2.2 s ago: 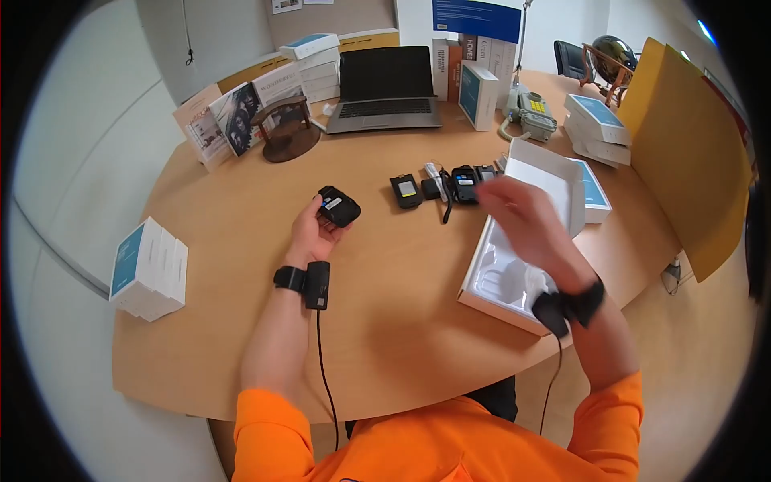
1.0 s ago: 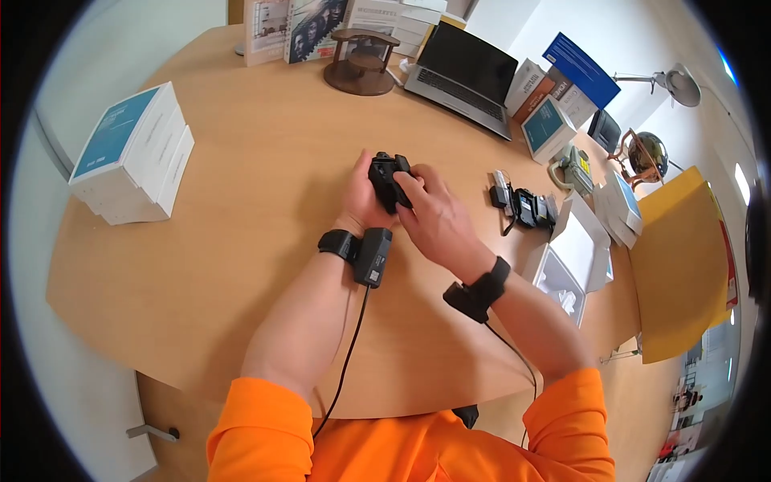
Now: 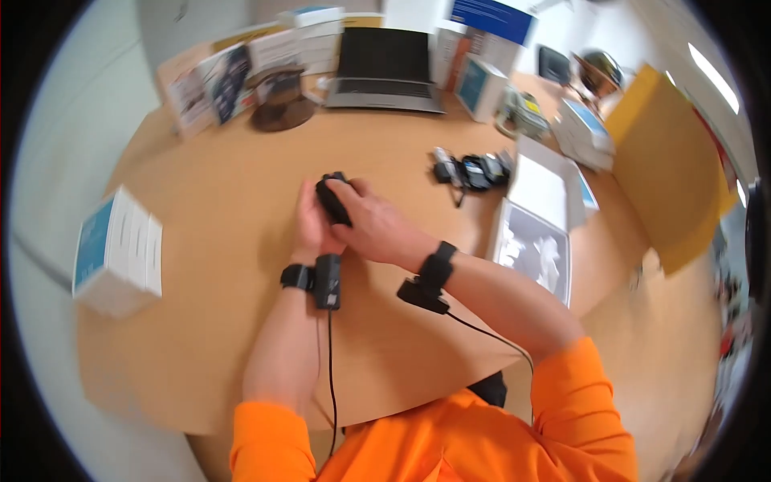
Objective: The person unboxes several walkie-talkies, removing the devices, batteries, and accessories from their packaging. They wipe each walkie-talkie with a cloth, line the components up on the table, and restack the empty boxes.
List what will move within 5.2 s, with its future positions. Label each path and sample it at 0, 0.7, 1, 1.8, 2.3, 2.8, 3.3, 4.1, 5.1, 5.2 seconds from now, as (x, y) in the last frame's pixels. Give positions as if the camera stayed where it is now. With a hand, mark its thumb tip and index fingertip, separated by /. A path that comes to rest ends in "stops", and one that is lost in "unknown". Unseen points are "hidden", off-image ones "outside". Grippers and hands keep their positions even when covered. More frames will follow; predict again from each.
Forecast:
black walkie-talkie: (335, 199) (605, 259) (615, 271) (542, 204) (483, 215) (447, 240) (447, 244) (447, 234) (448, 247) (441, 251)
white translucent protective sleeve: (546, 258) (546, 258) (550, 264) (463, 222) (361, 165) (400, 182) (403, 189) (409, 188) (465, 200) (462, 207)
left hand: (302, 182)/(339, 176) (552, 241)/(538, 237) (555, 237)/(548, 229) (447, 215)/(436, 193) (354, 172)/(367, 176) (398, 187)/(408, 195) (397, 196)/(407, 201) (421, 207)/(426, 207) (476, 266)/(457, 231) (465, 274)/(452, 235)
right hand: (342, 229)/(335, 184) (621, 259)/(604, 243) (629, 276)/(615, 257) (552, 210)/(527, 185) (489, 215)/(468, 201) (464, 230)/(433, 224) (465, 236)/(433, 223) (446, 250)/(451, 215) (459, 243)/(463, 233) (458, 243)/(463, 238)

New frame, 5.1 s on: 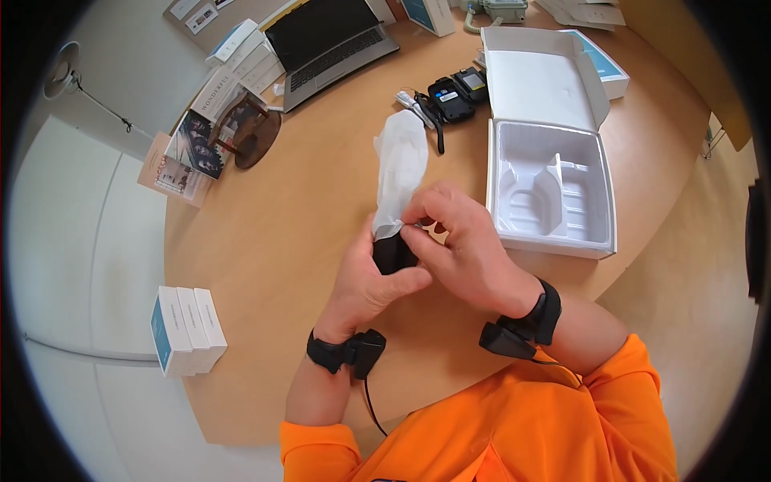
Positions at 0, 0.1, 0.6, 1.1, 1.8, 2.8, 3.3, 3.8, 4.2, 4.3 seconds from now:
black walkie-talkie: (394, 245) (397, 246) (385, 243) (359, 236) (357, 256) (336, 259) (356, 227) (356, 217) (351, 222) (354, 223)
white translucent protective sleeve: (400, 172) (407, 178) (409, 175) (350, 161) (311, 192) (292, 218) (338, 195) (351, 209) (346, 211) (345, 211)
left hand: (430, 262)/(412, 212) (433, 266)/(414, 215) (406, 247)/(394, 211) (317, 213)/(364, 199) (302, 252)/(350, 186) (306, 253)/(337, 186) (342, 243)/(370, 194) (385, 242)/(396, 221) (372, 232)/(379, 209) (368, 232)/(367, 201)
right hand: (412, 231)/(413, 216) (413, 228)/(418, 219) (413, 233)/(412, 227) (379, 282)/(382, 228) (378, 301)/(372, 253) (381, 270)/(365, 290) (407, 234)/(379, 269) (399, 250)/(371, 248) (391, 247)/(375, 243) (389, 255)/(374, 250)

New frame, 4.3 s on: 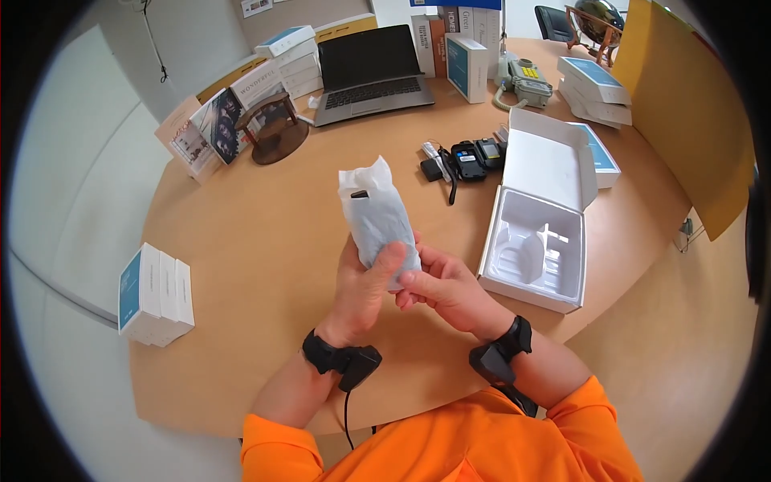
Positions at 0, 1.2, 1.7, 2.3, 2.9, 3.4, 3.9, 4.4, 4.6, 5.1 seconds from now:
black walkie-talkie: (384, 236) (374, 259) (383, 257) (386, 260) (355, 244) (563, 199) (555, 273) (561, 265) stops
white translucent protective sleeve: (379, 224) (369, 247) (374, 245) (379, 250) (355, 239) (564, 197) (554, 267) (561, 264) stops
black wrist strap: (452, 182) (452, 182) (452, 182) (452, 182) (452, 182) (452, 182) (452, 182) (452, 182) (452, 182) (475, 180)
left hand: (402, 243)/(397, 222) (319, 223)/(376, 204) (366, 231)/(359, 200) (372, 232)/(381, 222) (389, 242)/(351, 209) (548, 260)/(550, 214) (549, 303)/(564, 249) (547, 300)/(555, 271) (515, 222)/(513, 209) (448, 166)/(447, 174)
right hand: (407, 268)/(390, 265) (397, 294)/(382, 283) (402, 278)/(388, 268) (394, 288)/(387, 271) (405, 273)/(406, 257) (594, 218)/(589, 173) (568, 257)/(573, 248) (578, 233)/(579, 220) (611, 181)/(605, 182) (615, 172)/(602, 178)

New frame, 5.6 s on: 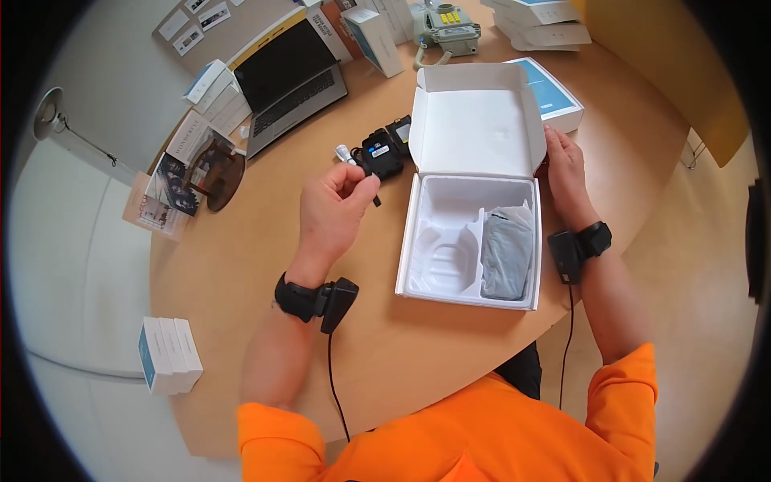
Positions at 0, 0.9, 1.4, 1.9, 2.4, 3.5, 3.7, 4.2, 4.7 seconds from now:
antennas in clear wrapper: (346, 157) (327, 127) (474, 205) (474, 205) (474, 205) (474, 205) (474, 205) hidden hidden
black wrist strap: (373, 194) (402, 229) (402, 229) (361, 193) (498, 207) (474, 202) stops
bundled black USB cable: hidden hidden hidden (370, 157) (370, 157) (364, 171) (369, 134) (483, 200) (483, 200)
black power adapter: (341, 181) (341, 181) (341, 181) (341, 181) (341, 181) (341, 181) (341, 181) (341, 181) (387, 202)
left hand: (372, 180)/(369, 188) (310, 120)/(312, 128) (439, 169)/(446, 156) (354, 187)/(353, 185) (474, 200)/(468, 201) (364, 180)/(356, 176) (365, 165)/(364, 159) (361, 162)/(367, 146) (388, 226)/(386, 194)

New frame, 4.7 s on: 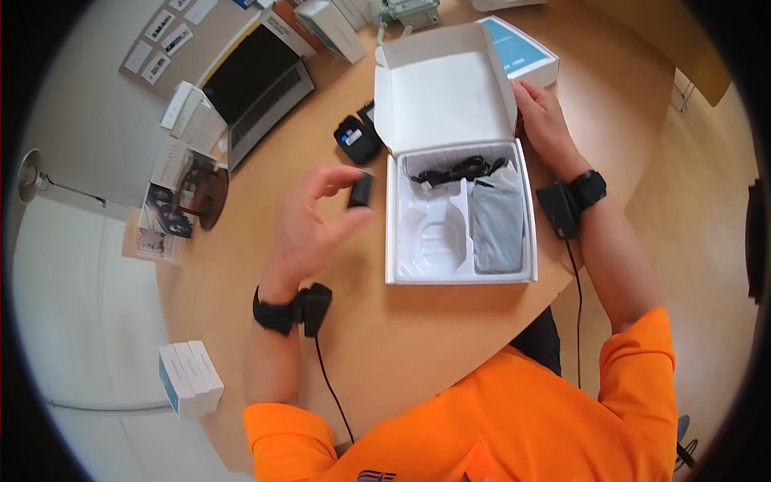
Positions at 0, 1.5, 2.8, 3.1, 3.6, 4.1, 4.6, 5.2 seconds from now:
white and blue product box: (460, 213) (459, 208) (460, 226) (438, 216) (402, 220) (386, 222) (360, 235) (361, 235)
black power adapter: (360, 190) (439, 246) hidden hidden hidden hidden hidden hidden
left hand: (365, 215)/(358, 182) (382, 170)/(378, 142) (398, 292)/(392, 232) (397, 281)/(358, 210) (380, 268)/(303, 191) (363, 257)/(297, 195) (314, 258)/(280, 195) (289, 267)/(290, 201)
right hand: (509, 82)/(504, 103) (517, 155)/(506, 113) (528, 287)/(516, 232) (525, 254)/(514, 195) (479, 216)/(480, 113) (500, 160)/(446, 130) (500, 172)/(441, 145) (478, 190)/(441, 137)

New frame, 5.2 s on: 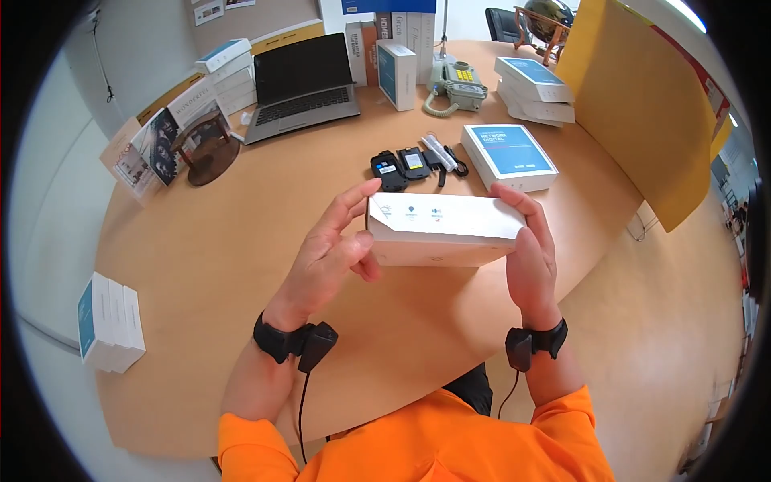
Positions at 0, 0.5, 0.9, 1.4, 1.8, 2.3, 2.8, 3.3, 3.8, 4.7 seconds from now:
white and blue product box: (443, 228) (439, 223) (441, 228) (356, 302) (234, 357) (74, 323) (84, 316) stops
white and blue product box: (508, 155) (508, 155) (508, 155) (508, 155) (508, 155) (508, 155) (508, 155) (508, 155) (510, 167) (517, 268)
left hand: (363, 233)/(373, 186) (363, 214)/(374, 189) (365, 222)/(376, 206) (295, 276)/(317, 263) (206, 348)/(206, 326) (61, 363)/(64, 356) (69, 353)/(76, 345) (123, 340)/(109, 326) (288, 329)/(287, 307) (475, 265)/(477, 238)
right hand: (516, 228)/(500, 191) (509, 217)/(497, 187) (507, 226)/(501, 189) (447, 294)/(441, 238) (412, 332)/(397, 289) (486, 300)/(487, 280) (479, 301)/(481, 285) (484, 308)/(487, 284) (530, 202)/(545, 175) (559, 322)/(558, 281)

